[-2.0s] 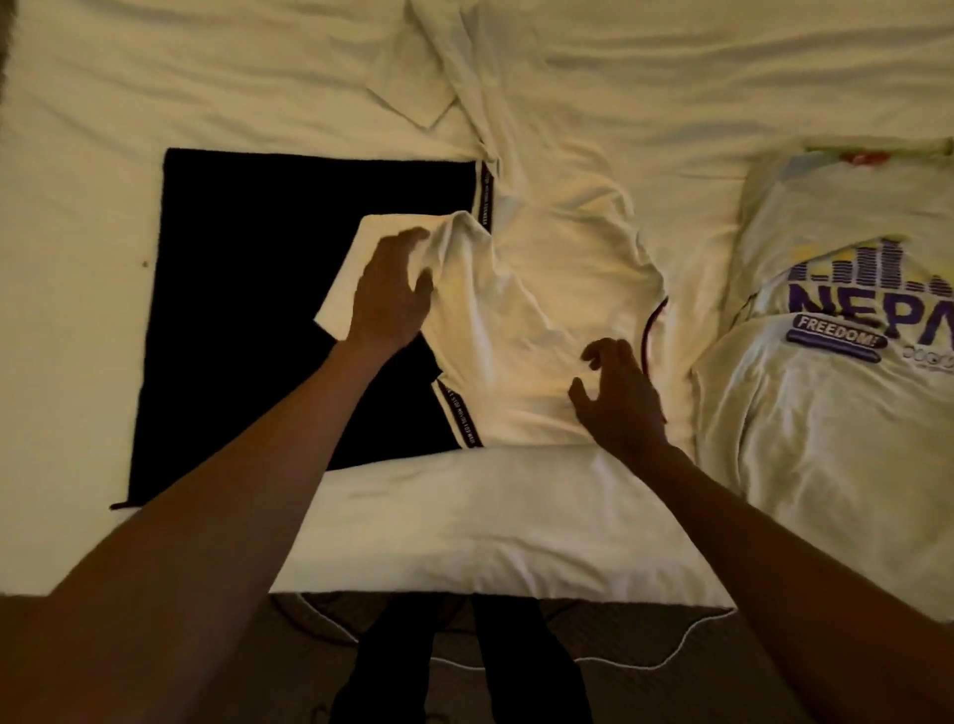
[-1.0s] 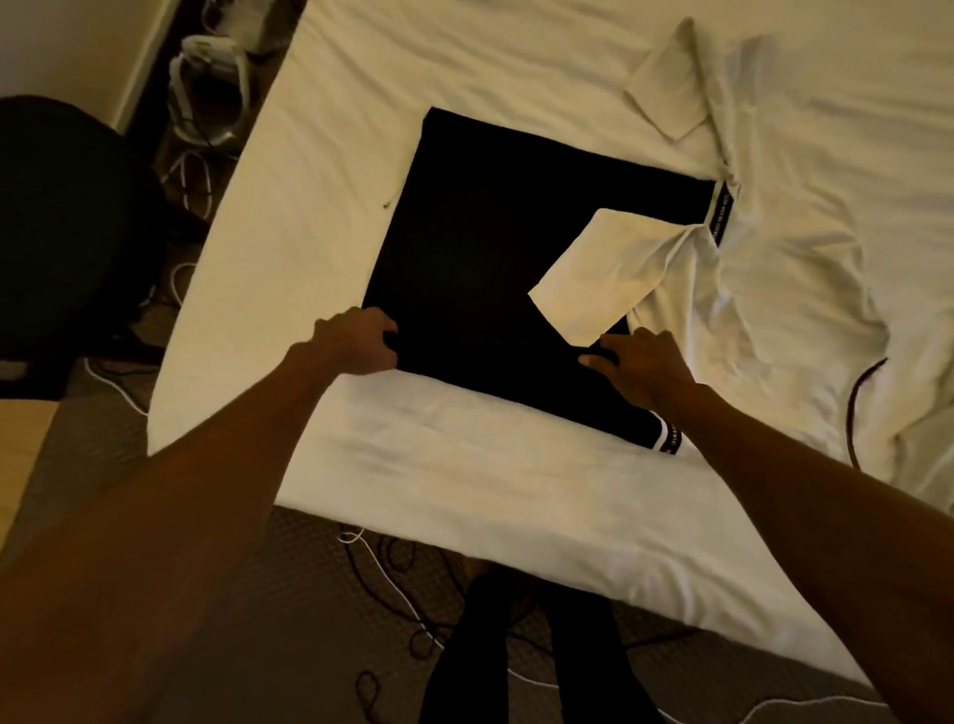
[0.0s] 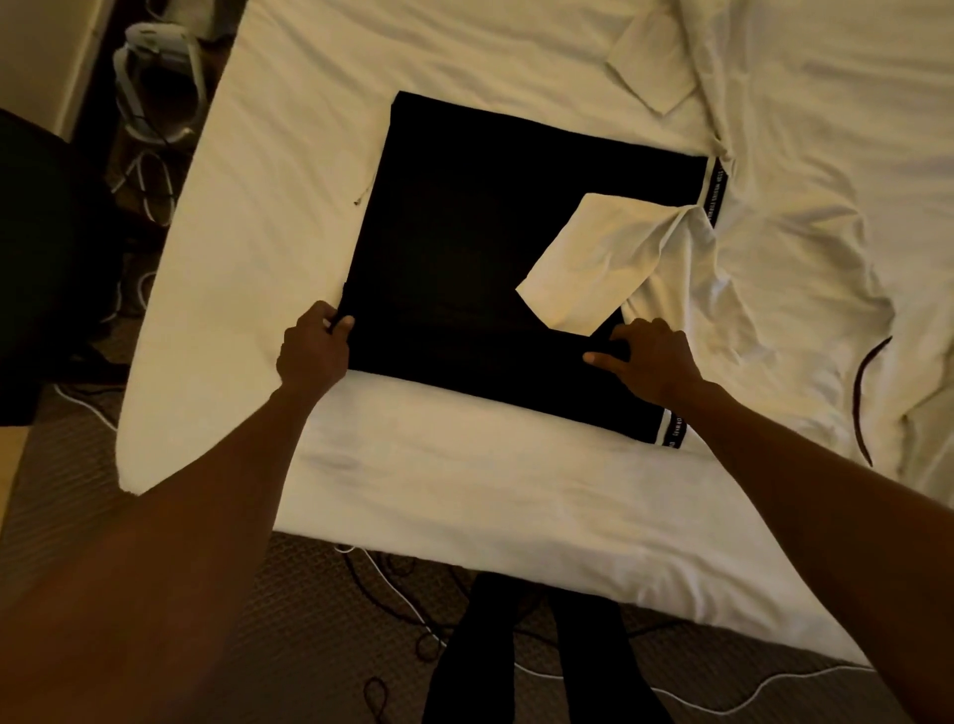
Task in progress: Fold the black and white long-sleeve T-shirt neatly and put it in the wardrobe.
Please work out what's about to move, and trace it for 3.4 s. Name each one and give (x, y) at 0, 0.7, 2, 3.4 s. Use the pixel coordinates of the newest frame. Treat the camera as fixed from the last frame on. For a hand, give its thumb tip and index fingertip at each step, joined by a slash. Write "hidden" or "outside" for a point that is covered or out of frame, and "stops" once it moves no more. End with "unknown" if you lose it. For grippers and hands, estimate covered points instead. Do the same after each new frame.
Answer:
left hand: (345, 318)/(336, 326) (592, 254)/(566, 237) (498, 309)/(500, 315) (708, 447)/(692, 423)
right hand: (587, 353)/(612, 353) (738, 333)/(757, 329) (628, 340)/(651, 333) (833, 468)/(854, 470)

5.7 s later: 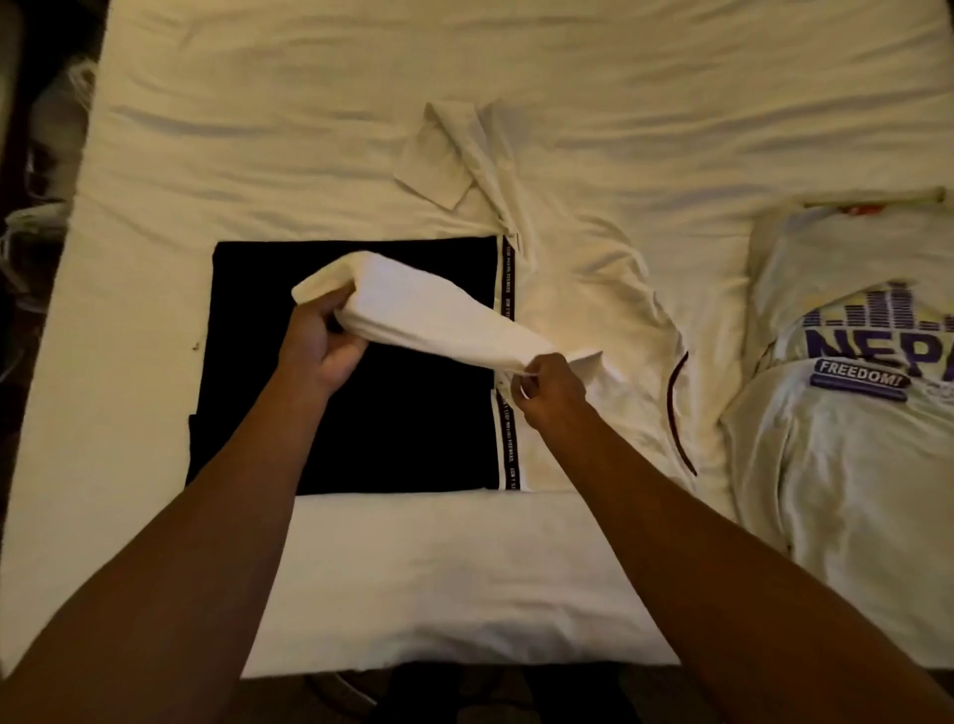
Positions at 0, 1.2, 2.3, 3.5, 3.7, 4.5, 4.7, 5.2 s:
black and white long-sleeve T-shirt: (447, 366) (445, 367) (453, 335) (450, 363) (450, 363) (450, 363) (450, 363) (464, 344)
left hand: (364, 289)/(363, 283) (209, 416)/(214, 429) (501, 375)/(499, 370) (427, 424)/(419, 384) (363, 434)/(356, 392) (379, 245)/(374, 232) (413, 183)/(411, 180) (471, 77)/(461, 106)
right hand: (526, 368)/(540, 365) (544, 461)/(562, 469) (648, 466)/(653, 464) (483, 419)/(494, 386) (470, 418)/(493, 385) (520, 275)/(529, 264) (537, 221)/(551, 206) (524, 216)/(543, 172)

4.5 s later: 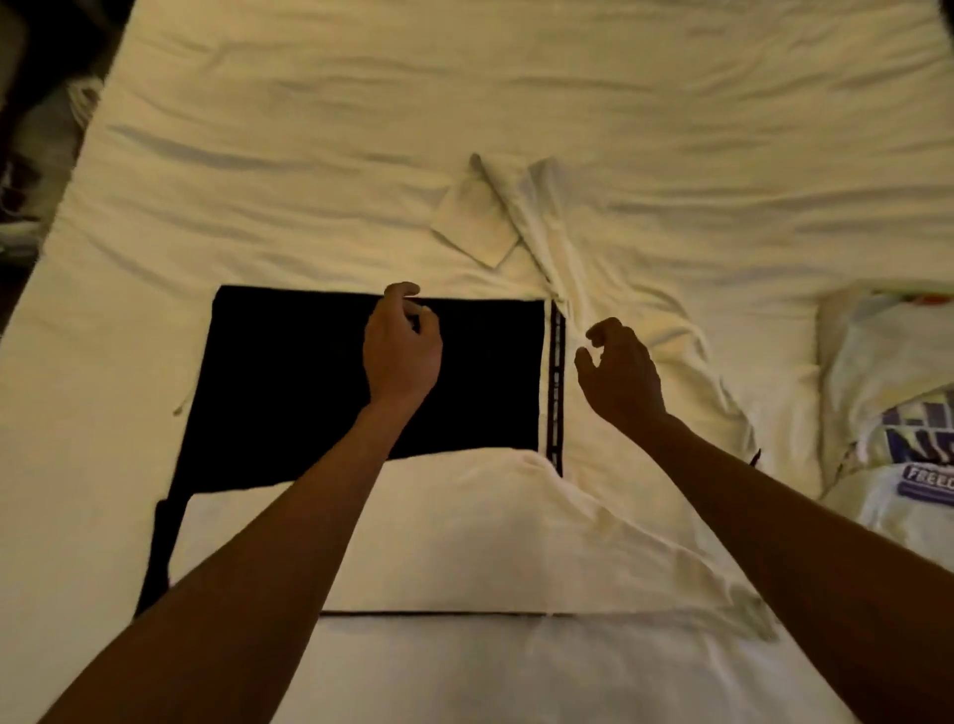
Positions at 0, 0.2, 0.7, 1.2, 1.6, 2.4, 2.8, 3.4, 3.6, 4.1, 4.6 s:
black and white long-sleeve T-shirt: (477, 440) (477, 440) (504, 422) (516, 408) (500, 416) (480, 448) (482, 500) (471, 504) (469, 505) (481, 501) (486, 506)
left hand: (423, 307)/(418, 291) (463, 237)/(458, 233) (532, 131)/(513, 160) (576, 128)/(591, 151) (504, 195)/(509, 202) (341, 316)/(330, 328) (314, 380)/(279, 425) (301, 434)/(299, 438) (371, 421)/(367, 418) (508, 392)/(491, 424) (527, 439)/(533, 439)
right hand: (583, 350)/(592, 337) (597, 289)/(611, 274) (573, 279)/(594, 234) (680, 128)/(628, 202) (569, 160)/(567, 193) (725, 175)/(663, 225) (691, 422)/(636, 456) (609, 651)/(631, 698) (660, 501)/(678, 533) (658, 405)/(661, 419) (662, 400)/(665, 428)

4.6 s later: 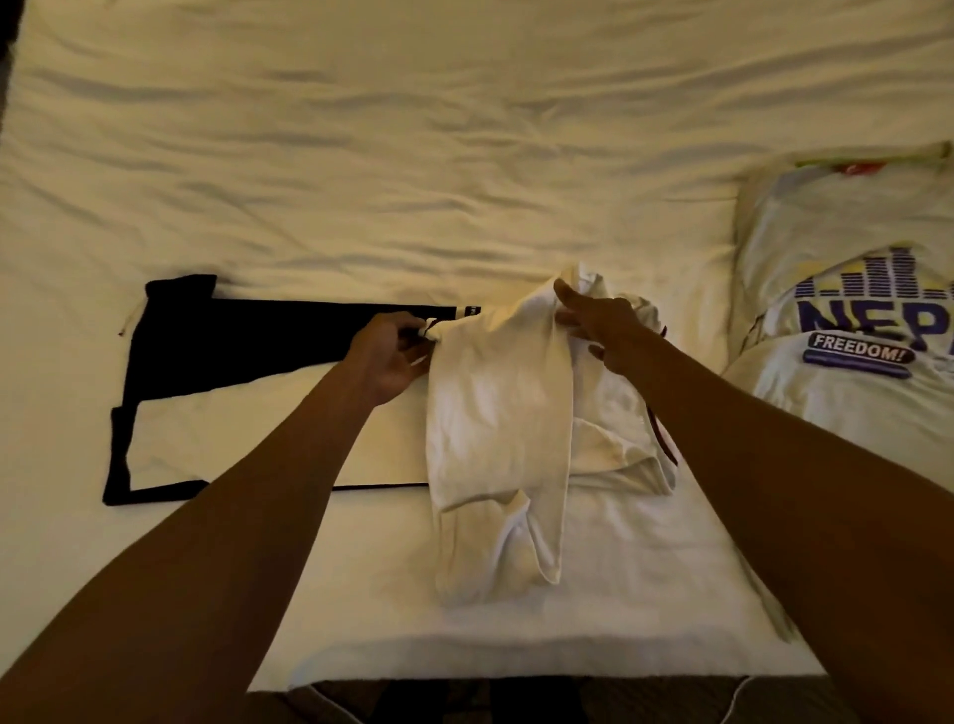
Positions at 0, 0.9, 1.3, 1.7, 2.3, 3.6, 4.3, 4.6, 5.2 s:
black and white long-sleeve T-shirt: (410, 403) (409, 413) (399, 415) (402, 396) (399, 390) (382, 393) (380, 394) (349, 424) (372, 397)
left hand: (425, 330)/(427, 327) (426, 333)/(433, 330) (415, 335)/(421, 343) (377, 333)/(382, 323) (338, 319)/(347, 312) (188, 298)/(161, 290) (145, 315)/(134, 347) (114, 320)/(114, 328) (142, 339)/(103, 315)
right hand: (552, 283)/(560, 312) (615, 387)/(614, 391) (609, 295)/(611, 334) (636, 321)/(642, 325) (643, 287)/(654, 302) (276, 362)/(276, 357) (310, 358)/(287, 352) (279, 357)/(262, 354) (323, 400)/(326, 373)

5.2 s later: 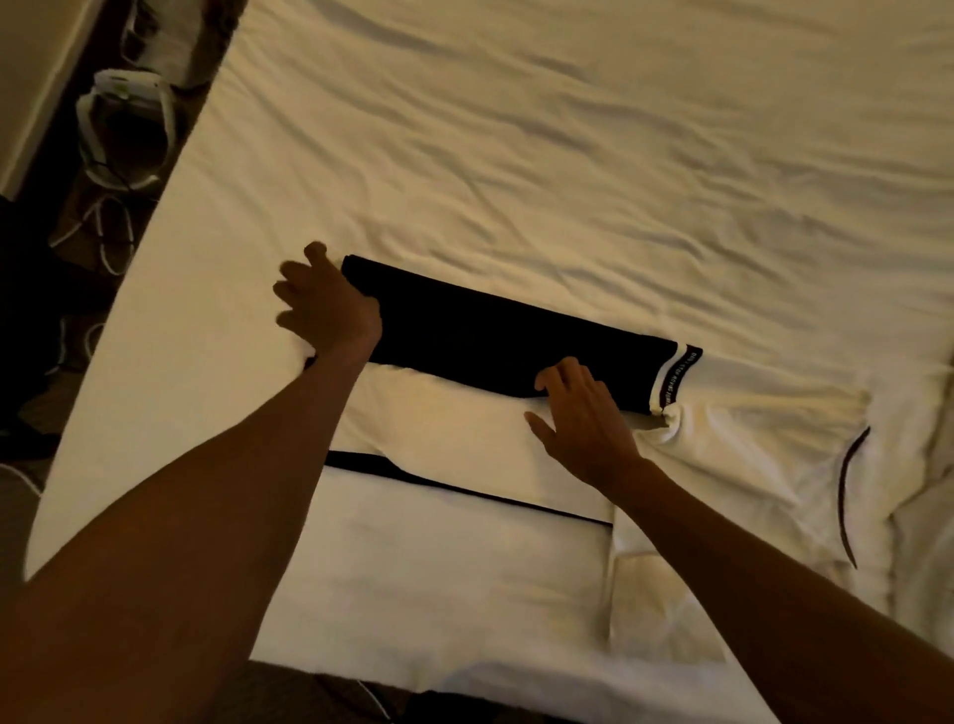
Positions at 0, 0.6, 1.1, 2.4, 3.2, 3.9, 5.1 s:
black and white long-sleeve T-shirt: (596, 425) (596, 425) (596, 425) (652, 465) (680, 468) (612, 433) (578, 416)
left hand: (358, 295)/(327, 261) (531, 391)/(527, 368) (680, 483)/(674, 444) (746, 654)/(722, 633) (829, 652)/(845, 673) (581, 376)/(539, 368) (682, 479)/(675, 456)
right hand: (532, 412)/(540, 385) (646, 452)/(626, 418) (732, 528)/(772, 526) (812, 599)/(811, 588) (808, 502)/(757, 515) (783, 403)/(789, 420) (801, 396)/(795, 430)

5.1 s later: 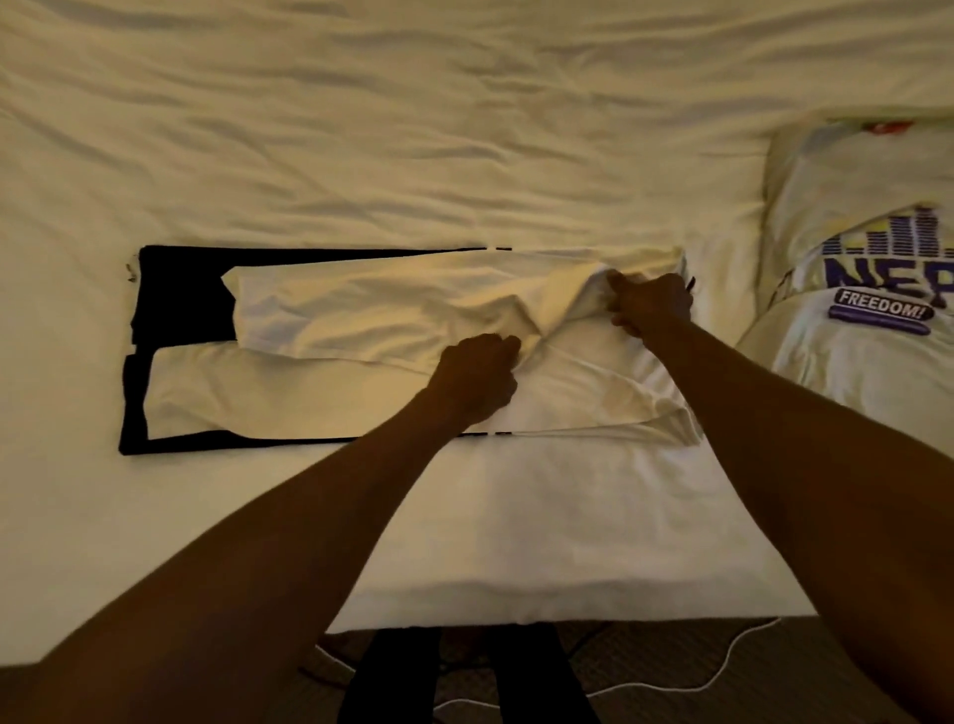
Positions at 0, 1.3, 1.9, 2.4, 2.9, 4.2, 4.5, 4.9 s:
left hand: (509, 372)/(504, 353) (535, 286)/(546, 253) (488, 312)/(465, 276) (402, 305)/(381, 265) (292, 306)/(277, 267) (181, 304)/(128, 282) (124, 344)/(107, 373) (160, 384)/(132, 393)
right hand: (610, 264)/(621, 300) (675, 287)/(678, 280) (531, 308)/(532, 280) (514, 303)/(514, 271) (419, 303)/(432, 275) (249, 304)/(229, 282) (163, 310)/(110, 289) (175, 311)/(166, 288)

